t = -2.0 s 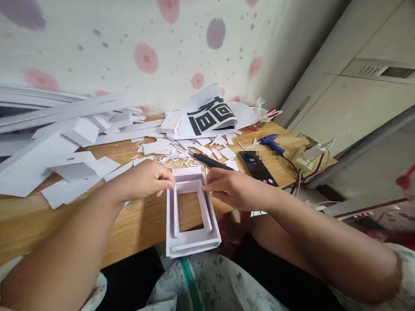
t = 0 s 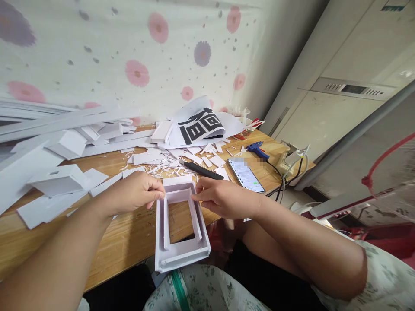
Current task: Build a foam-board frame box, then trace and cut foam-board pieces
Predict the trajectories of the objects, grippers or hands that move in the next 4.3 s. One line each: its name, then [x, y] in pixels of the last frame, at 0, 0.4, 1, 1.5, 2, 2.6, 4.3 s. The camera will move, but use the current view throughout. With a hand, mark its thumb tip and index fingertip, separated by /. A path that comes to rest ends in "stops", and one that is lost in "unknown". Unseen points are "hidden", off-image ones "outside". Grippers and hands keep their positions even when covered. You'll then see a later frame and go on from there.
left hand: [168, 196]/[151, 208] [168, 196]/[155, 207] [168, 195]/[158, 207] [168, 196]/[156, 208] [162, 196]/[160, 202] [160, 195]/[158, 201] [169, 184]/[169, 188]
right hand: [202, 203]/[193, 207] [202, 203]/[194, 208] [205, 205]/[198, 207] [205, 205]/[198, 206] [192, 188]/[187, 190] [182, 185]/[182, 191] [260, 149]/[262, 148]

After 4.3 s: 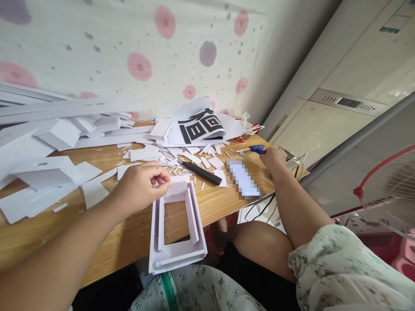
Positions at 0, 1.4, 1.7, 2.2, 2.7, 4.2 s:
blue hot glue gun: [259, 150] [219, 167] [218, 169] [214, 173] [211, 179] [281, 124]
small white foam-board panel: [176, 190] [163, 161] [163, 160] [160, 156] [158, 153] [171, 174]
left hand: [166, 184]/[166, 188] [157, 160]/[157, 163] [157, 160]/[159, 161] [153, 157]/[156, 158] [151, 155]/[153, 155] [162, 169]/[164, 170]
right hand: [258, 153]/[261, 152] [202, 179]/[215, 181] [201, 182]/[214, 182] [202, 187]/[216, 188] [200, 191]/[215, 193] [263, 135]/[276, 127]

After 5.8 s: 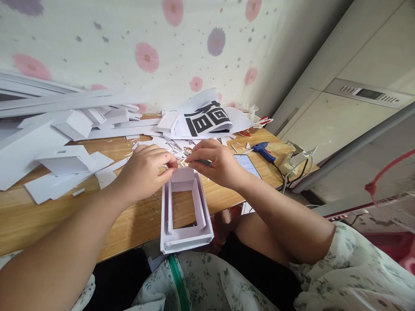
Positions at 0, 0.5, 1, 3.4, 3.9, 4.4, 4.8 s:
small white foam-board panel: [183, 175] [182, 177] [182, 179] [179, 184] [180, 184] stops
right hand: [189, 162]/[186, 165] [185, 168]/[183, 169] [187, 171]/[187, 173] [187, 176]/[186, 182] [188, 174]/[187, 176] [202, 181]/[199, 187] [201, 180]/[199, 188]

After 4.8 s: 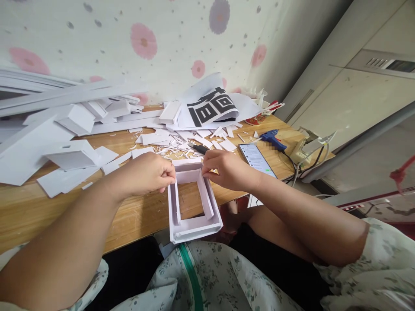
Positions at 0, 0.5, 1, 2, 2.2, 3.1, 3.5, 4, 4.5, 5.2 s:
left hand: [169, 182]/[167, 190] [170, 182]/[166, 191] [169, 182]/[164, 190] [172, 183]/[201, 172] [171, 186]/[204, 177] [170, 173]/[170, 179] [172, 173]/[173, 182] [174, 172]/[171, 184] stops
right hand: [207, 171]/[205, 179] [207, 172]/[206, 180] [207, 172]/[205, 180] [211, 178]/[203, 181] [218, 177]/[209, 178] [210, 173]/[204, 179] [207, 172]/[206, 181] stops

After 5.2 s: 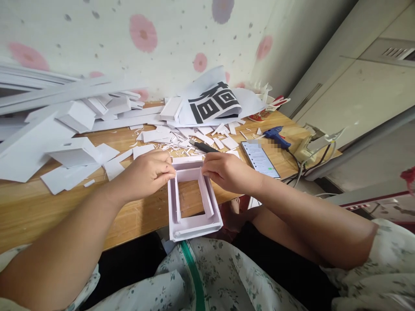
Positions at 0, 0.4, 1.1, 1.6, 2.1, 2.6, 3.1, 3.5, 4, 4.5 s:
left hand: [175, 171]/[172, 182] [173, 176]/[170, 181] [175, 183]/[170, 182] [174, 183]/[170, 183] [176, 186]/[170, 182] [178, 187]/[171, 182] [178, 187]/[171, 182] [178, 186]/[171, 183] [177, 186]/[170, 183] [178, 175]/[172, 182]
right hand: [206, 170]/[206, 181] [209, 183]/[206, 181] [206, 184]/[204, 180] [206, 184]/[204, 179] [206, 184]/[204, 180] [207, 184]/[204, 179] [207, 184]/[205, 181] [208, 184]/[205, 181] [206, 184]/[204, 180] [202, 191]/[207, 186]

